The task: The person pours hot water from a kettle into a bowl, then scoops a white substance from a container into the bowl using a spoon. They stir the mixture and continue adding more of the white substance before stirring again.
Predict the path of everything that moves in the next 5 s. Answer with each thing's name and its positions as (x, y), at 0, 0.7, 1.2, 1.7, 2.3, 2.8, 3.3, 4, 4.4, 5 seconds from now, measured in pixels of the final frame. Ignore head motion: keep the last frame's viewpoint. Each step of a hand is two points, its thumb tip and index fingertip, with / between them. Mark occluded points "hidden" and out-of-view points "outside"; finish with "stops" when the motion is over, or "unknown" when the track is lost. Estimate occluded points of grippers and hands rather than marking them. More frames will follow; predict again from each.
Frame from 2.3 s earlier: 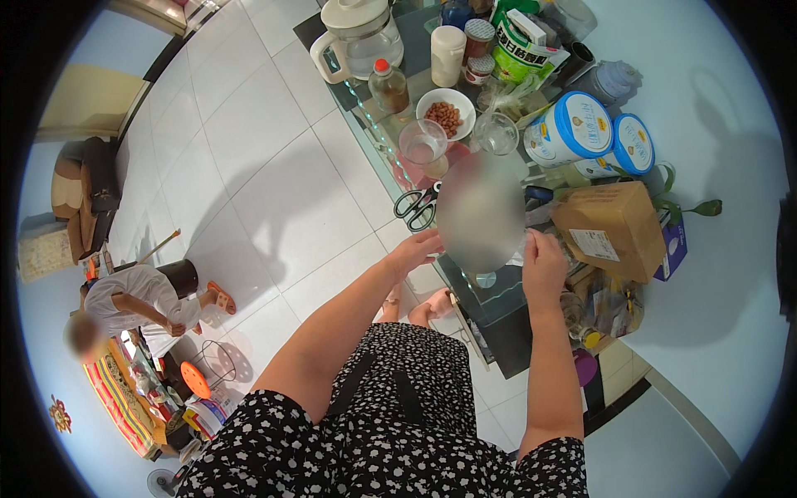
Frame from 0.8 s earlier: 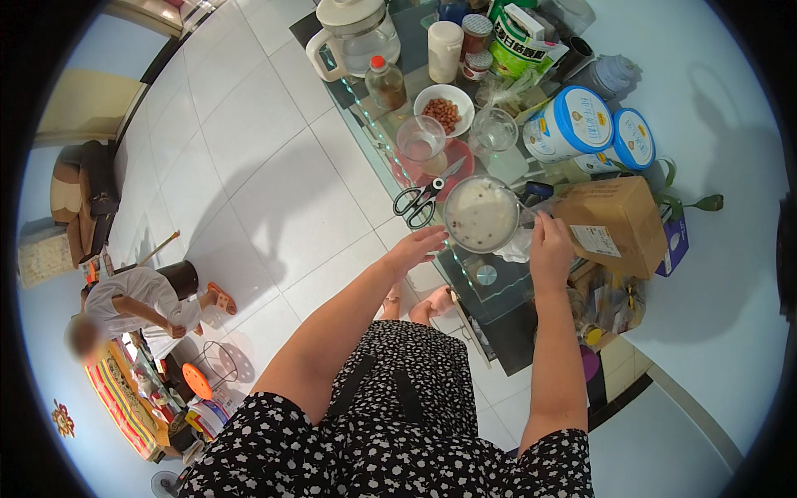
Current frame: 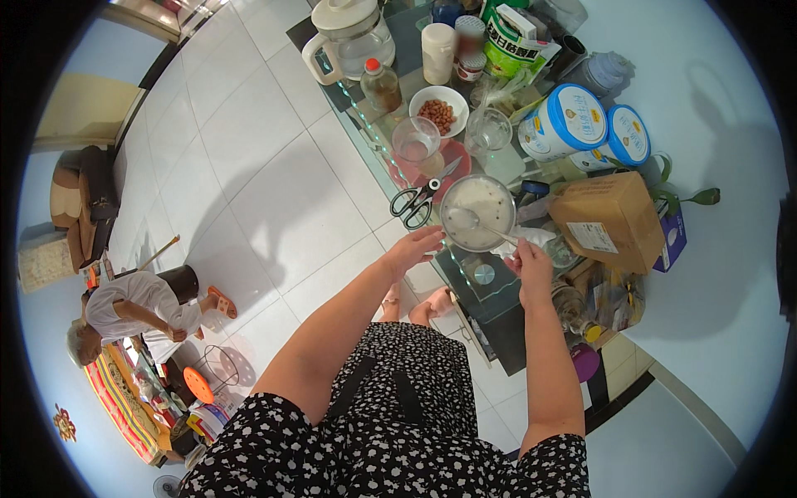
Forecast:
metal spoon: (491, 229) (500, 243) (509, 221) (508, 208) (515, 203) (498, 195) (519, 231) (501, 220) (501, 209) (518, 211)
right hand: (522, 240)/(512, 242) (519, 247)/(510, 253) (530, 236)/(523, 234) (517, 225)/(517, 218) (528, 211)/(528, 206) (506, 213)/(507, 203) (530, 241)/(529, 238) (519, 237)/(516, 234) (515, 225)/(515, 220) (535, 223)/(535, 222)

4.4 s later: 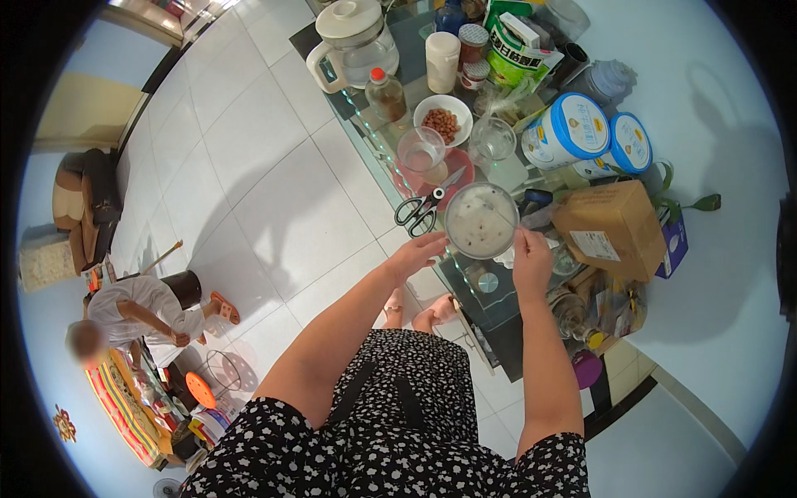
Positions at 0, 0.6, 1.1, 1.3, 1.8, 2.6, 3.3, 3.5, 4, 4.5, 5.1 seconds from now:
metal bowl of porridge: (481, 220) (481, 220) (481, 220) (481, 220) (481, 220) (481, 220) (481, 220) (481, 220) (480, 220) (481, 231) (451, 280)
metal spoon: (504, 218) (521, 220) (524, 221) (523, 239) (494, 248) (524, 226) (498, 256) (494, 236) (518, 238) (519, 237) (513, 270)
right hand: (518, 235)/(519, 229) (539, 232)/(538, 231) (540, 233)/(540, 231) (538, 249)/(537, 247) (516, 257)/(507, 260) (539, 233)/(538, 231) (517, 266)/(516, 266) (523, 255)/(514, 257) (534, 246)/(526, 246) (539, 248)/(530, 249) (555, 294)/(542, 278)

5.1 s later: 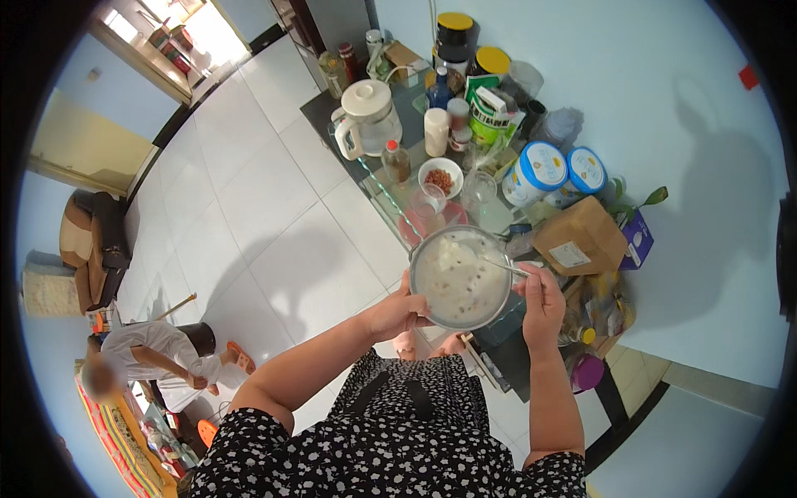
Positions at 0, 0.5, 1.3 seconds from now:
metal bowl of porridge: (461, 278) (430, 297) (405, 379)
metal spoon: (501, 265) (491, 307) (468, 292)
left hand: (429, 307)/(432, 268) (388, 313)/(410, 287) (327, 398)/(380, 332)
right hand: (531, 275)/(521, 268) (538, 299)/(519, 298) (550, 281)/(517, 273)

